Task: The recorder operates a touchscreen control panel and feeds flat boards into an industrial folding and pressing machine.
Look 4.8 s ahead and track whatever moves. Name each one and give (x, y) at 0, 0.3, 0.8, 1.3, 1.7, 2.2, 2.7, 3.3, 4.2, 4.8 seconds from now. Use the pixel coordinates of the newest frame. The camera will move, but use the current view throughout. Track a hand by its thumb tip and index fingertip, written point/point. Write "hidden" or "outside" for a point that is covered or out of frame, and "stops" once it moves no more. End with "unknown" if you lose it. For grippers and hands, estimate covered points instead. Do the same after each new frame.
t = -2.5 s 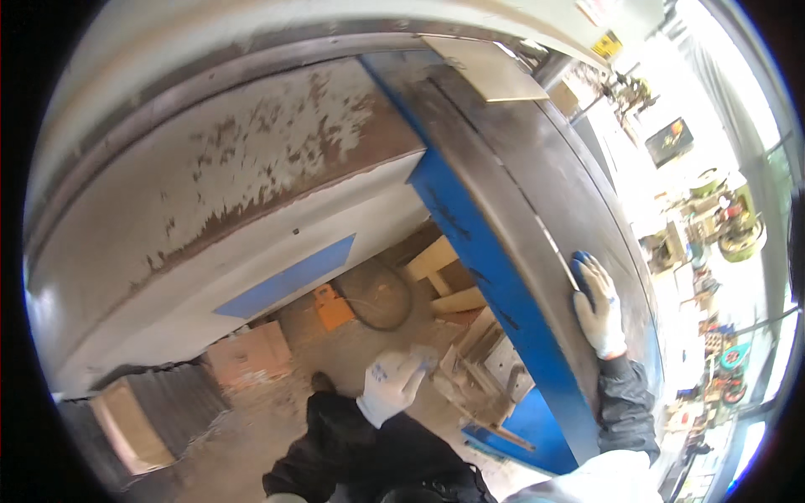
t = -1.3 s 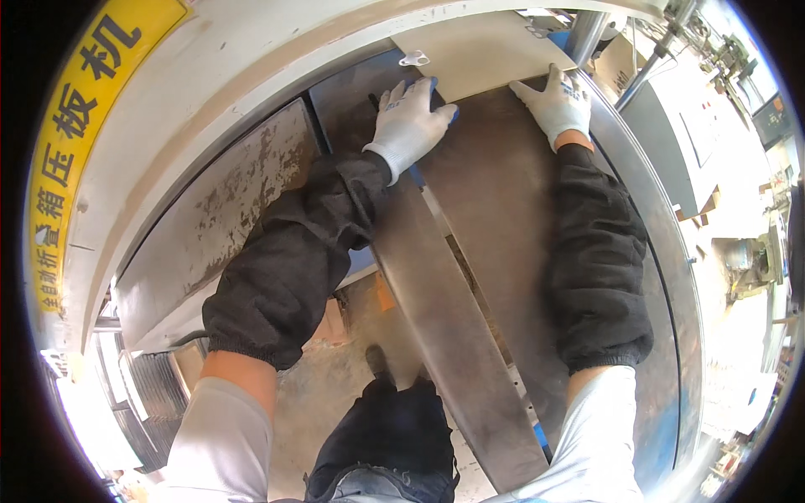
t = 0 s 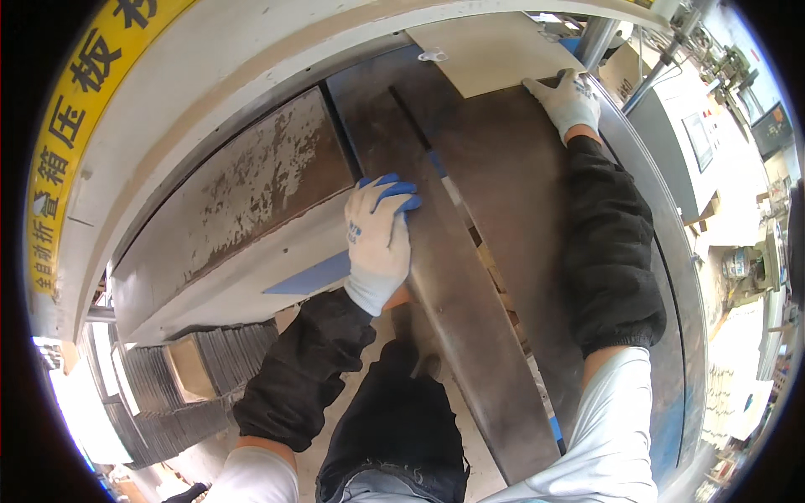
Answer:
hinged plywood panel with perforated metal strip: (491, 48) (494, 48) (499, 47) (495, 46) (496, 48) (505, 53) (509, 54) (498, 52) (496, 98) (600, 349)
left hand: (396, 214)/(409, 201) (396, 219)/(409, 205) (442, 280)/(454, 268) (442, 281)/(452, 267) (441, 280)/(452, 268) (442, 282)/(451, 270) (444, 284)/(451, 269) (444, 285)/(454, 272) (442, 274)/(456, 263) (486, 286)/(499, 254)
right hand: (528, 81)/(567, 74) (527, 80)/(569, 72) (527, 81)/(567, 75) (527, 82)/(568, 74) (526, 82)/(566, 77) (526, 79)/(565, 73) (528, 80)/(564, 74) (531, 48)/(531, 58) (588, 158)/(578, 147) (647, 380)/(639, 365)

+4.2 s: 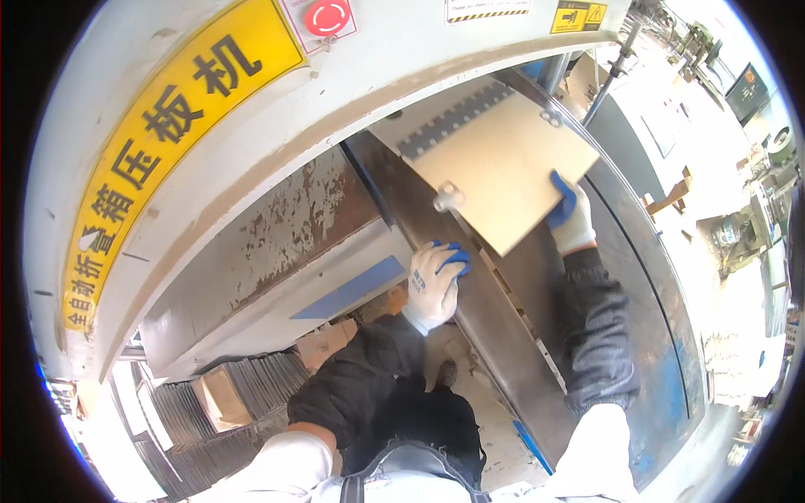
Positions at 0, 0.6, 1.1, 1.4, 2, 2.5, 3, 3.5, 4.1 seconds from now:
hinged plywood panel with perforated metal strip: (482, 141) (567, 286) (567, 285) (571, 289) (575, 318) (524, 309) (499, 301) (543, 286) (547, 286)
left hand: (456, 274)/(466, 264) (490, 277)/(497, 253) (491, 288)/(495, 249) (482, 287)/(505, 254) (518, 372)/(524, 339) (400, 333)/(383, 304) (414, 349)/(422, 340) (418, 359)/(413, 348) (477, 367)/(478, 350)
right hand: (556, 172)/(548, 163) (636, 340)/(628, 330) (643, 335)/(630, 328) (645, 347)/(631, 337) (536, 413)/(537, 398) (494, 430)/(497, 408) (532, 387)/(541, 370) (515, 419)/(548, 381) (573, 380)/(597, 357)

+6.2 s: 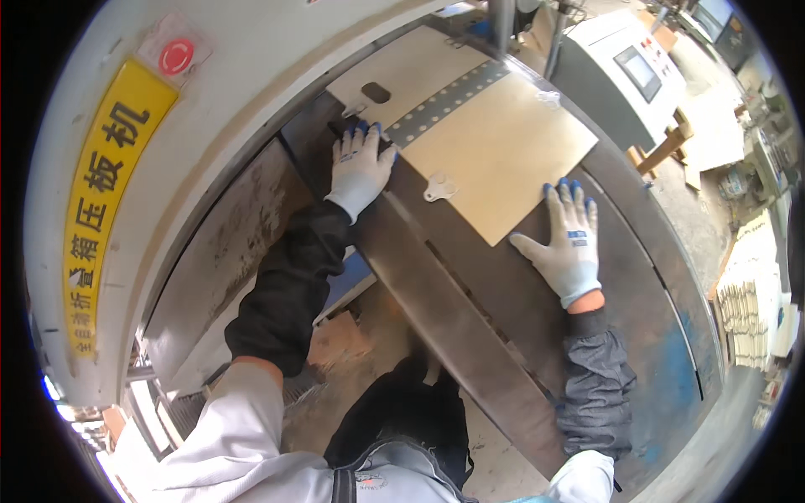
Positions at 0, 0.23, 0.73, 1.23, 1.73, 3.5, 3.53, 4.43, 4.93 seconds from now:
hinged plywood panel with perforated metal strip: (468, 123) (464, 115) (464, 113) (455, 115) (454, 106) (451, 107) (450, 107) (454, 112) (456, 111)
left hand: (392, 152)/(374, 129) (383, 147)/(366, 124) (383, 146)/(366, 124) (384, 144)/(368, 125) (388, 138)/(365, 118) (390, 130)/(368, 110) (390, 129)/(367, 110) (386, 47)/(366, 40) (384, 47)/(367, 39)
right hand: (519, 239)/(555, 189) (507, 219)/(544, 172) (505, 214)/(544, 171) (503, 209)/(543, 164) (509, 208)/(548, 162) (499, 208)/(542, 165) (499, 207)/(542, 165) (509, 213)/(547, 167) (507, 216)/(544, 166)

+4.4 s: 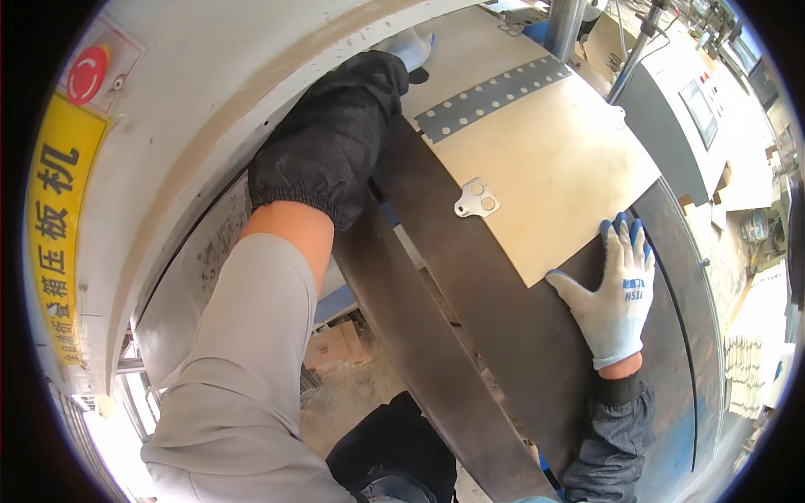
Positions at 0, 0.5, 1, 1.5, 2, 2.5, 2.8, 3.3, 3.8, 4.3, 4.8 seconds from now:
hinged plywood panel with perforated metal strip: (509, 126) (512, 125) (511, 124) (507, 123) (503, 124) (535, 134) stops
left hand: (432, 32)/(408, 21) (429, 31)/(410, 21) (429, 31)/(411, 23) (424, 32)/(406, 21) (412, 36)/(394, 27) (498, 381)/(509, 329) (499, 350)/(503, 311) outside/(589, 501) outside/(654, 498) (654, 465)/(655, 457) (649, 419)/(639, 423)

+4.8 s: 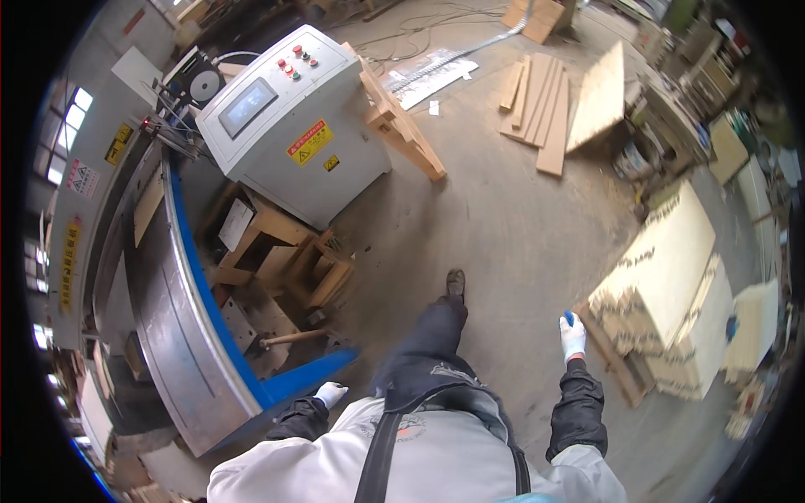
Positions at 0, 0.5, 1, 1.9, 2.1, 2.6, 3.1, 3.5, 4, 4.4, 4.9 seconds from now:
plain plywood board with metal tabs: hidden hidden hidden (151, 104) (151, 104) (151, 104) (151, 104) (148, 108) (150, 107) (147, 113) (143, 127)
plywood board with handle slot: hidden hidden hidden (152, 101) (152, 101) (152, 101) (152, 101) (155, 123) (152, 125) (148, 113) (144, 117)
left hand: (349, 388)/(345, 391) (421, 151)/(418, 157) (452, 160)/(451, 173) (340, 37)/(342, 44) (333, 45)/(338, 50) (234, 60)/(236, 65) (158, 104)/(158, 114) (156, 108)/(156, 112) (167, 103)/(161, 110) (159, 115)/(154, 121) (159, 117)/(156, 122)
right hand: (562, 318)/(567, 313) (538, 241)/(542, 245) (499, 36)/(499, 38) (400, 19)/(402, 20) (330, 5)/(330, 8) (261, 41)/(261, 45) (158, 87)/(156, 92) (150, 111)/(151, 113) (149, 107)/(150, 107) (152, 108)/(144, 116) (152, 137)/(142, 148)

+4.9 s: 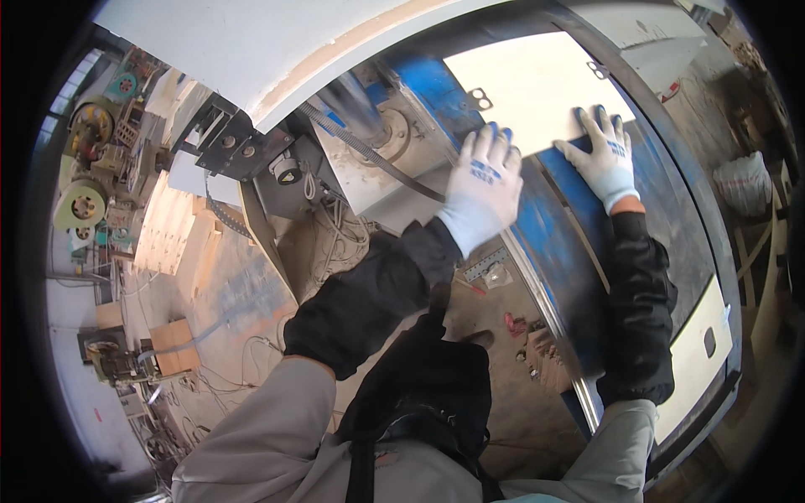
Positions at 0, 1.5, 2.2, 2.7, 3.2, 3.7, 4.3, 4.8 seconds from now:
plain plywood board with metal tabs: (536, 92) (455, 54) (454, 55) (456, 60) (464, 48) (460, 49) (454, 51) (424, 74)
left hand: (522, 180)/(513, 146) (437, 107)/(405, 91) (433, 103)/(406, 87) (425, 108)/(399, 95) (419, 110)/(396, 98) (419, 114)/(394, 99) (409, 267)/(387, 233) (328, 407)/(314, 397)
right hand: (560, 145)/(584, 110) (528, 60)/(551, 32) (530, 60)/(547, 35) (528, 60)/(540, 32) (525, 59)/(537, 33) (528, 59)/(533, 35) (497, 77)/(491, 65) (459, 140)/(432, 128)

